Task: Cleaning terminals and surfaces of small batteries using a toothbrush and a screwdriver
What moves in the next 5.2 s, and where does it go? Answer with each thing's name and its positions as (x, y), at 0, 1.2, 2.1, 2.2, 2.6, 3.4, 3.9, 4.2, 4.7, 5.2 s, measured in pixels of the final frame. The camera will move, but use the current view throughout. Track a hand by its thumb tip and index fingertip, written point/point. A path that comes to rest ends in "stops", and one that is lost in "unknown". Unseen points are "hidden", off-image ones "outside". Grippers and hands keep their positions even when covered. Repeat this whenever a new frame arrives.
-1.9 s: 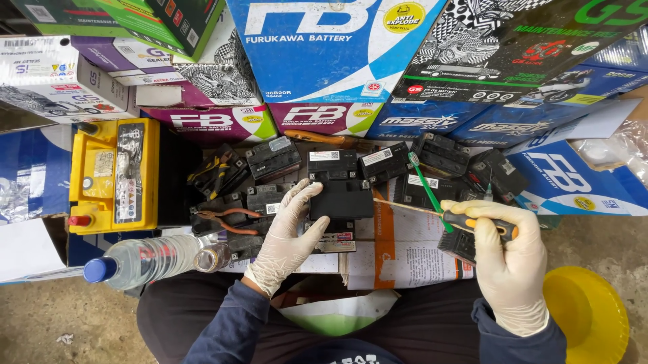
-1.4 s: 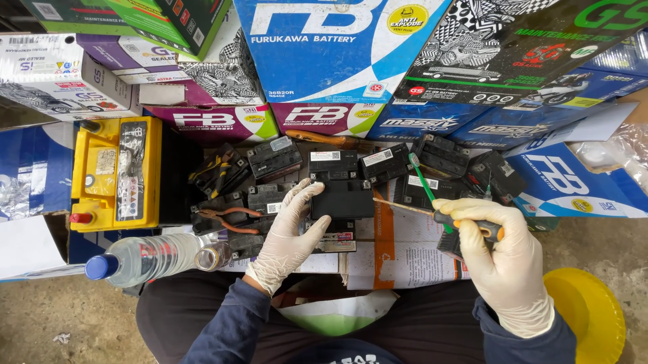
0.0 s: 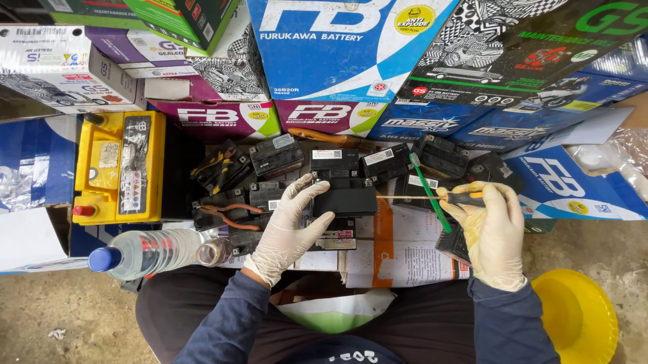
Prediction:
screwdriver with black and orange handle: (441, 198) (450, 191) (273, 198) (273, 194) (277, 190) (273, 186) stops
flat black battery cover: (344, 201) (340, 160) (208, 190) (214, 195) (241, 203) (283, 207) (287, 200) (292, 187) (308, 192) (310, 190)
green toothbrush: (430, 193) (430, 193) (430, 193) (430, 193) (430, 193) (430, 194) (413, 197) (408, 201) (411, 182) (410, 178)
left hand: (334, 216)/(330, 185) (332, 164)/(337, 157) (193, 204)/(204, 200) (199, 208)/(211, 203) (225, 211)/(238, 205) (275, 228)/(287, 201) (280, 222)/(283, 198) (293, 211)/(287, 186) (315, 211)/(307, 185) (317, 211)/(306, 183)
right hand: (488, 185)/(481, 185) (509, 196)/(489, 194) (263, 226)/(250, 221) (262, 222)/(252, 216) (273, 233)/(262, 219) (426, 198)/(432, 188) (425, 207)/(416, 189) (420, 207)/(406, 195) (419, 181)/(408, 179) (421, 175)/(407, 175)

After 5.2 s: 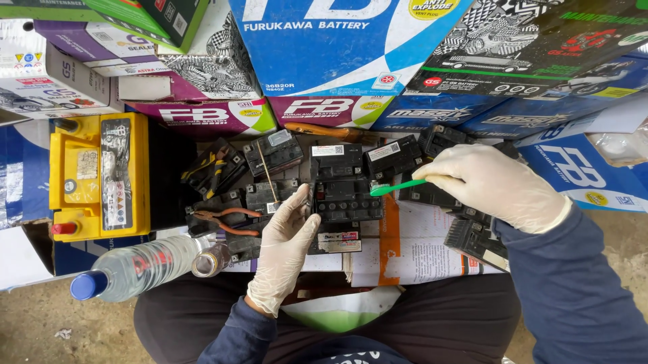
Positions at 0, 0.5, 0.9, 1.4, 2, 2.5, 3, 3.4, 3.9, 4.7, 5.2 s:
flat black battery cover: (309, 195) (311, 196) (309, 189) (288, 203) (296, 245) (301, 244) (300, 243) (306, 235) (242, 213) (241, 202) (241, 202)
green toothbrush: (418, 182) (419, 182) (417, 187) (346, 233) (335, 263) (337, 260) (353, 239) (332, 268) (383, 239) (341, 241) (340, 236)
left hand: (317, 220)/(305, 188) (318, 220)/(308, 191) (323, 211)/(306, 189) (268, 240)/(286, 201) (266, 284)/(305, 236) (276, 275)/(303, 241) (303, 262)/(266, 223) (303, 258)/(260, 221) (244, 234)/(203, 207) (251, 221)/(218, 186) (286, 240)/(249, 199)
right hand: (430, 179)/(415, 178) (430, 179)/(413, 181) (430, 188)/(415, 182) (361, 247)/(350, 218) (356, 269)/(341, 256) (353, 267)/(340, 256) (373, 255)/(360, 234) (349, 283)/(336, 261) (397, 253)/(389, 232) (355, 256)/(347, 232) (349, 253)/(345, 230)

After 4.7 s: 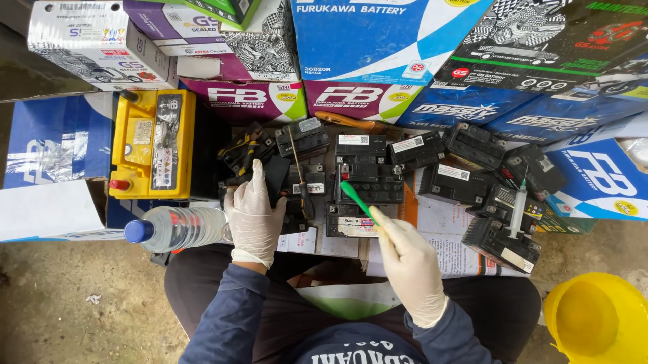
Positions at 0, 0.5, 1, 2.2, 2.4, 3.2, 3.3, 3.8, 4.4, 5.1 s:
green toothbrush: (370, 215) (368, 211) (379, 198) (387, 172) (385, 165) (407, 150) (382, 167) (380, 177) (411, 219) (424, 216)
left hand: (281, 199)/(255, 162) (316, 212)/(288, 167) (344, 188)/(327, 152) (351, 188)/(326, 154) (352, 188)/(327, 153) (348, 189)/(326, 154) stops
right hand: (381, 232)/(375, 209) (375, 230)/(373, 207) (385, 218)/(383, 194) (394, 175)/(388, 174) (387, 162)/(384, 169) (420, 153)/(396, 145) (387, 174)/(370, 168) (391, 185)/(375, 170) (420, 235)/(416, 216) (434, 232)/(429, 210)

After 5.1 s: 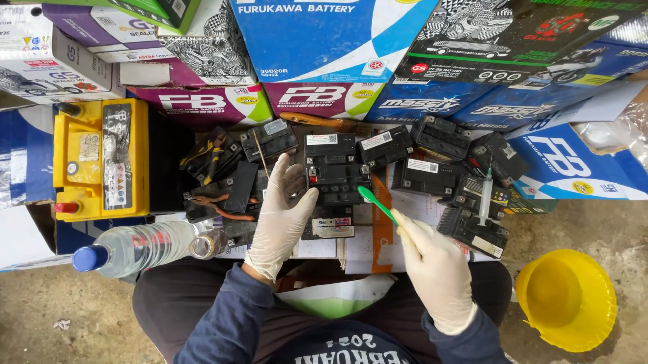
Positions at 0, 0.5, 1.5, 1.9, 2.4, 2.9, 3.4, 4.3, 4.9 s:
green toothbrush: (392, 216) (359, 220) (372, 219) (372, 227) (358, 223) (335, 220) (354, 221) (377, 208) (368, 199)
left hand: (313, 192)/(287, 157) (312, 192)/(307, 161) (319, 211)/(310, 164) (320, 212)/(309, 165) (319, 211)/(308, 164) (321, 211)/(310, 163) (320, 211)/(309, 164) (320, 205)/(308, 163) (326, 205)/(311, 159)
right hand: (403, 231)/(396, 209) (367, 242)/(363, 219) (378, 239)/(375, 215) (381, 245)/(373, 219) (366, 242)/(362, 217) (344, 235)/(338, 214) (361, 240)/(357, 216) (386, 222)/(379, 200) (378, 208)/(366, 190)

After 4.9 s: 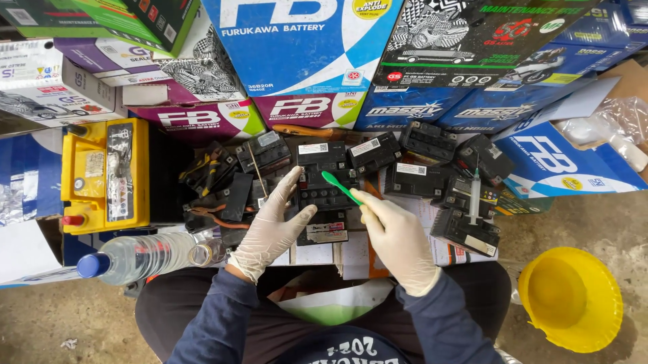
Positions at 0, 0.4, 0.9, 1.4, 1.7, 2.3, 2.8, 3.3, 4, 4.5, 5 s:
green toothbrush: (355, 199) (358, 195) (330, 197) (350, 201) (335, 203) (332, 207) (323, 207) (368, 206) (368, 198) (370, 191) (364, 198)
right hand: (365, 208)/(352, 191) (367, 207)/(357, 187) (340, 209)/(328, 190) (359, 217)/(352, 194) (343, 218)/(336, 195) (344, 220)/(331, 202) (331, 221)/(319, 202) (378, 221)/(368, 198) (377, 211)/(369, 192) (381, 195)/(366, 183) (374, 207)/(365, 189)

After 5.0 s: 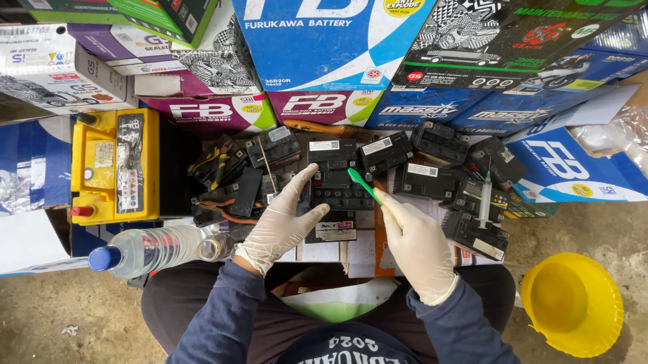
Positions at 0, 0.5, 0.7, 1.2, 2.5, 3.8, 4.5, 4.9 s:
green toothbrush: (378, 199) (374, 200) (338, 198) (337, 201) (427, 184) (379, 216) (373, 239) (370, 227)
left hand: (328, 207)/(317, 162) (327, 208)/(315, 162) (326, 207)/(301, 155) (327, 208)/(304, 158) (331, 206)/(307, 158) (354, 222)/(360, 167) (357, 217)/(362, 169) (359, 216)/(362, 170)
right hand: (387, 208)/(378, 190) (384, 206)/(370, 189) (347, 209)/(335, 189) (348, 214)/(337, 192) (437, 188)/(424, 178) (383, 231)/(382, 214) (375, 250)/(375, 231) (373, 240)/(374, 222)

